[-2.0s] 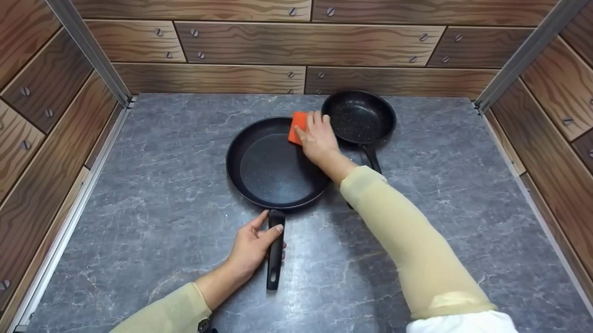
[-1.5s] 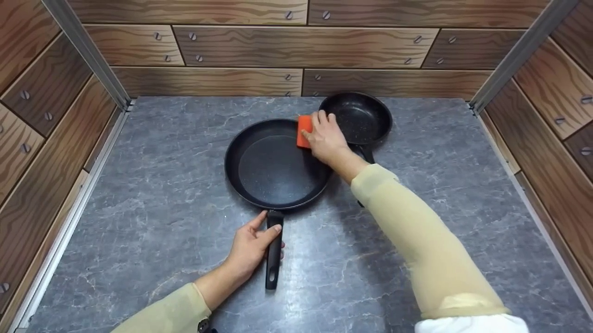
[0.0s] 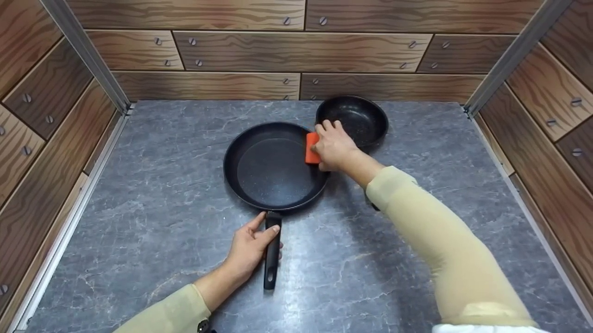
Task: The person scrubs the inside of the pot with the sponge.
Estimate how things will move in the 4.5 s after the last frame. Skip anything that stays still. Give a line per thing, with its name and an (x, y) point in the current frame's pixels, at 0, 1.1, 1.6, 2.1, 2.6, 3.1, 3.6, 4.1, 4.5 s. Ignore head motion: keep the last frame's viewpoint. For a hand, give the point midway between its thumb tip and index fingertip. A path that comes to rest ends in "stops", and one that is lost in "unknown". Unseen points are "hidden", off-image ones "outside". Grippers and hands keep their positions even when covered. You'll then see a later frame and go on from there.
orange sponge: (313, 148) (316, 161) (315, 170) (313, 178) (309, 184) (302, 191) (290, 195) (278, 196) (270, 194)
right hand: (328, 164) (329, 175) (326, 183) (323, 188) (319, 195) (313, 199) (300, 203) (288, 204) (280, 203)

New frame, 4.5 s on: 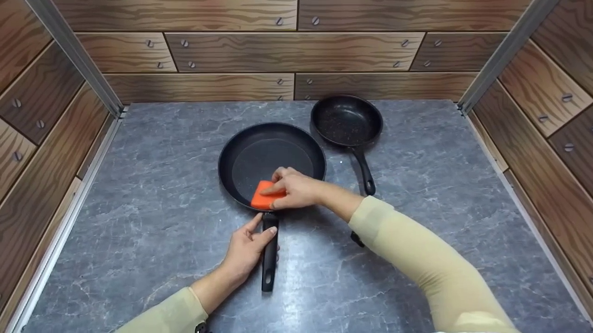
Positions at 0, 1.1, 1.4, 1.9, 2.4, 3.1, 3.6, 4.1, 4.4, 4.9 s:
orange sponge: (266, 195) (250, 185) (246, 182) (241, 176) (240, 165) (253, 155) (262, 149) (275, 148) (278, 148) (281, 151)
right hand: (276, 203) (259, 196) (256, 193) (250, 186) (249, 176) unknown

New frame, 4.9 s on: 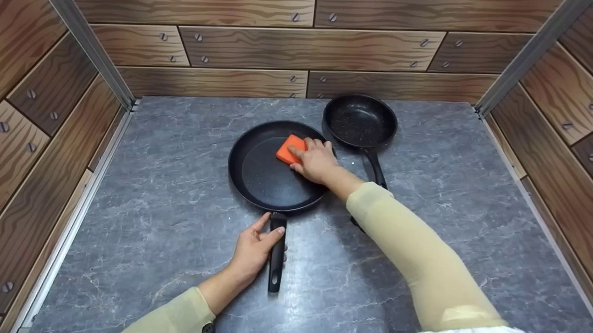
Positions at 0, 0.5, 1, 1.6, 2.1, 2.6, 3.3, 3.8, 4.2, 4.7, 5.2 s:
orange sponge: (292, 150) (295, 155) (299, 160) (301, 165) (300, 169) (298, 175) (289, 183) (278, 185) (275, 183) (269, 178) (268, 172)
right hand: (298, 161) (302, 166) (306, 172) (308, 177) (308, 183) (306, 188) (299, 194) (290, 196) (285, 193) (279, 187) (279, 181)

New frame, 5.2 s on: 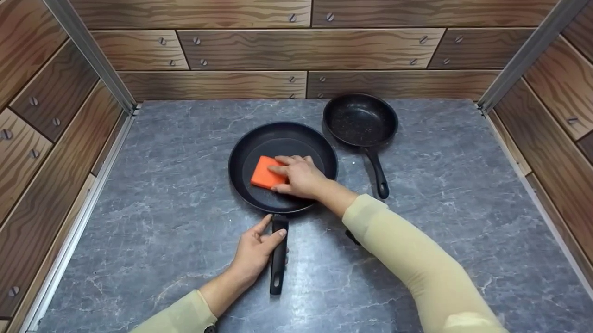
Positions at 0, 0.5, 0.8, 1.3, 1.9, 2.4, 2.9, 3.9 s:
orange sponge: (268, 173) (270, 165) (276, 162) (285, 159) (302, 154) (341, 141) (389, 144) (408, 177)
right hand: (280, 182) (282, 175) (287, 172) (296, 169) (314, 164) (352, 153) (399, 155) (418, 185)

